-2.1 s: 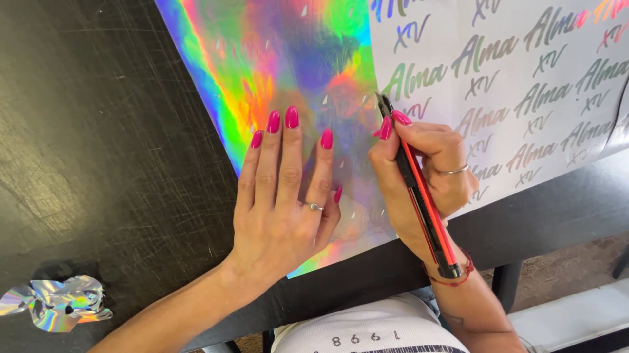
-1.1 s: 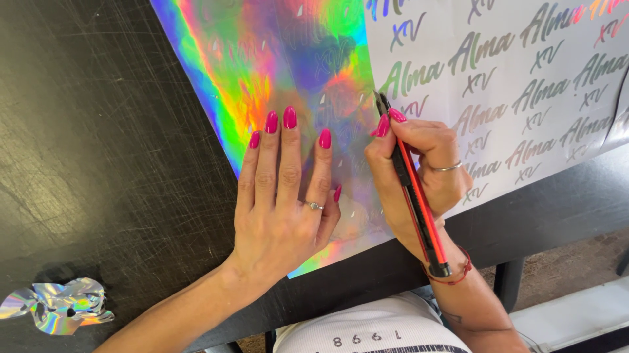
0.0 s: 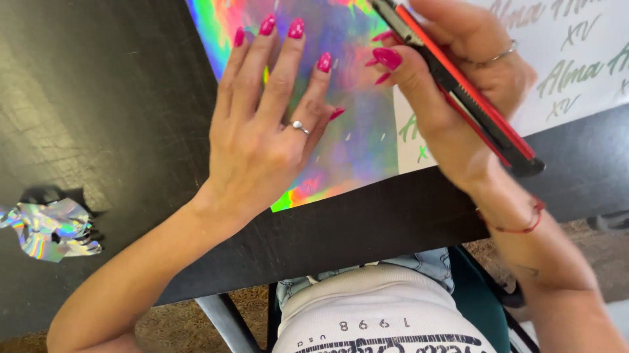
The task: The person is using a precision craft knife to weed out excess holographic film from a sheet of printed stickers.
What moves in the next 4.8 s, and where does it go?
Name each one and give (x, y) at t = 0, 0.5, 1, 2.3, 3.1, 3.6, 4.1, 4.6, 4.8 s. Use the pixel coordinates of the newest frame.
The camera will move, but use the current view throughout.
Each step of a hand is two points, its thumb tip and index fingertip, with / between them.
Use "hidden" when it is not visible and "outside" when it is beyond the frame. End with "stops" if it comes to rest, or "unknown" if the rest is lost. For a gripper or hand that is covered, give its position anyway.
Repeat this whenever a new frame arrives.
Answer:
red and black craft knife: (459, 88) (471, 74) (423, 123) (422, 123) (475, 137) (396, 160) (396, 158) (395, 157) (390, 159)
holographic sticker sheet: (418, 64) (413, 48) (408, 47) (408, 47) (411, 53) stops
left hand: (340, 97)/(327, 66) (337, 91)/(323, 65) (327, 86)/(319, 64) (332, 93)/(322, 68) (327, 125)/(313, 50) (329, 126)/(313, 53) (322, 126)/(311, 57) stops
right hand: (392, 49)/(414, 7) (382, 41)/(377, 37) (371, 77)/(373, 65) (368, 71)/(371, 68) (420, 84)/(429, 70) (361, 106)/(371, 102) (359, 106)/(369, 105) stops

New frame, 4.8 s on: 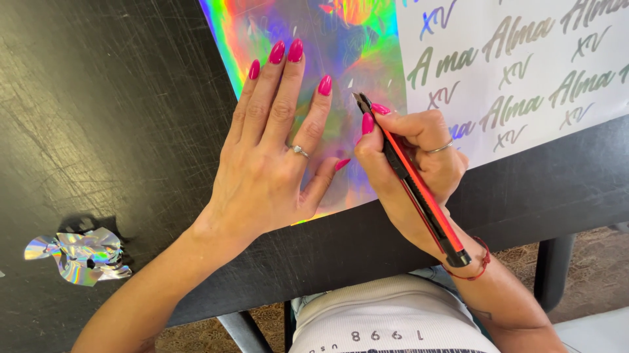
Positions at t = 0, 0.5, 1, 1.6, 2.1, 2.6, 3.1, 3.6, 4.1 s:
red and black craft knife: (411, 178) (474, 181) (466, 175) (484, 0) (478, 8) (481, 8) (485, 4) outside (510, 72)
holographic sticker sheet: (428, 82) (428, 82) (433, 81) (419, 44) (425, 43) stops
left hand: (341, 146)/(332, 85) (348, 148)/(333, 85) (338, 141)/(351, 95) (309, 113)/(320, 72) (309, 112)/(320, 69) (308, 111)/(320, 69) (307, 110)/(322, 69) (309, 111)/(324, 70) (314, 112)/(325, 68)
right hand: (376, 128)/(384, 130) (434, 127)/(446, 123) (417, 126)/(421, 124) (389, 52)/(408, 24) (386, 53)/(405, 29) (386, 53)/(408, 31) (386, 54)/(407, 32) (394, 50)/(408, 28) (406, 66)/(424, 51)

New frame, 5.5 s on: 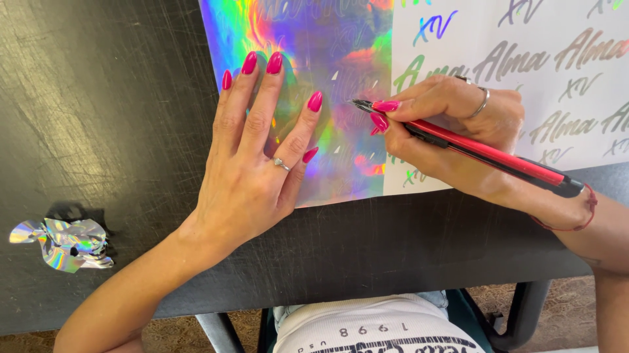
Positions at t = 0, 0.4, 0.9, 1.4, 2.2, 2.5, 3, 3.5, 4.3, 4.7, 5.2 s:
red and black craft knife: (468, 147) (469, 149) (438, 192) (422, 184) (418, 188) (447, 187) (485, 171) (485, 128) (391, 198) stops
holographic sticker sheet: (420, 88) (420, 88) (420, 88) (420, 88) (420, 88) (420, 88) (415, 112) (420, 95) stops
left hand: (307, 136)/(319, 101) (304, 136)/(322, 101) (304, 135)/(321, 96) (302, 140)/(326, 97) (307, 143)/(325, 99) (319, 155)/(324, 98) (313, 144)/(312, 104) (320, 159)/(327, 122) (317, 152)/(318, 113) stops
right hand: (388, 114)/(395, 119) (393, 117)/(397, 121) (412, 134)/(427, 130) (401, 128)/(411, 136) (401, 130)/(408, 142) (432, 133)/(450, 150) (441, 125)/(474, 110) (385, 100)/(395, 93) (358, 138)/(365, 147) stops

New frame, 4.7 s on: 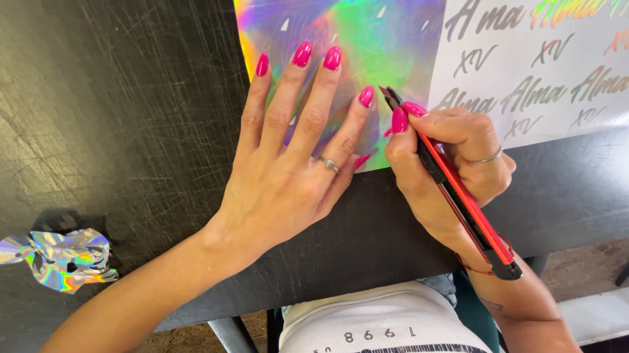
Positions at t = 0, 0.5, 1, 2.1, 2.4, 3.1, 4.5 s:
red and black craft knife: (451, 183) (452, 185) (447, 186) (473, 208) (544, 141) (522, 106) hidden
holographic sticker sheet: (452, 73) (452, 73) (452, 73) (452, 73) (445, 87) (453, 110) (453, 110)
left hand: (364, 142)/(371, 94) (365, 143)/(372, 96) (360, 143)/(373, 95) (350, 153)/(371, 95) (328, 140)/(356, 85) (327, 133)/(346, 85) (326, 133)/(346, 88)
right hand: (408, 124)/(421, 134) (408, 126)/(422, 134) (410, 128)/(421, 135) (427, 160)/(441, 164) (448, 108)/(460, 98) (421, 108)/(421, 97) unknown

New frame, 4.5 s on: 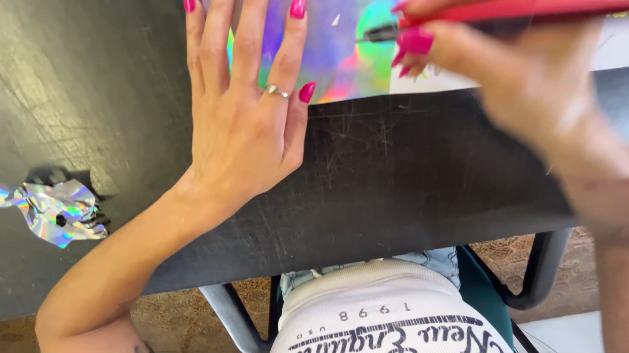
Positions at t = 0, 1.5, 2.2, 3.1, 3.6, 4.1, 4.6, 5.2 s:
red and black craft knife: hidden (443, 156) (507, 130) (473, 117) (458, 125) (401, 131) stops
holographic sticker sheet: (421, 39) (421, 39) (445, 35) (437, 11) stops
left hand: (295, 77)/(302, 14) (298, 84)/(305, 9) (299, 76)/(310, 1) (303, 67)/outside (299, 72)/outside (305, 70)/outside (303, 73)/outside (306, 73)/outside

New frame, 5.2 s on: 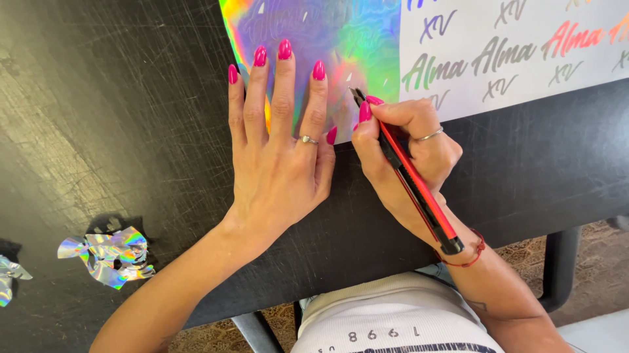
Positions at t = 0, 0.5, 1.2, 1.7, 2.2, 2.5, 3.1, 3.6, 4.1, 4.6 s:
red and black craft knife: (407, 171) (543, 152) outside outside outside outside outside outside outside outside
holographic sticker sheet: (429, 61) outside outside outside stops
left hand: (323, 125)/(321, 70) (364, 154)/(357, 98) outside outside outside outside outside outside outside outside
right hand: (374, 113)/(378, 120) (483, 112)/(482, 120) outside outside outside outside outside outside outside outside

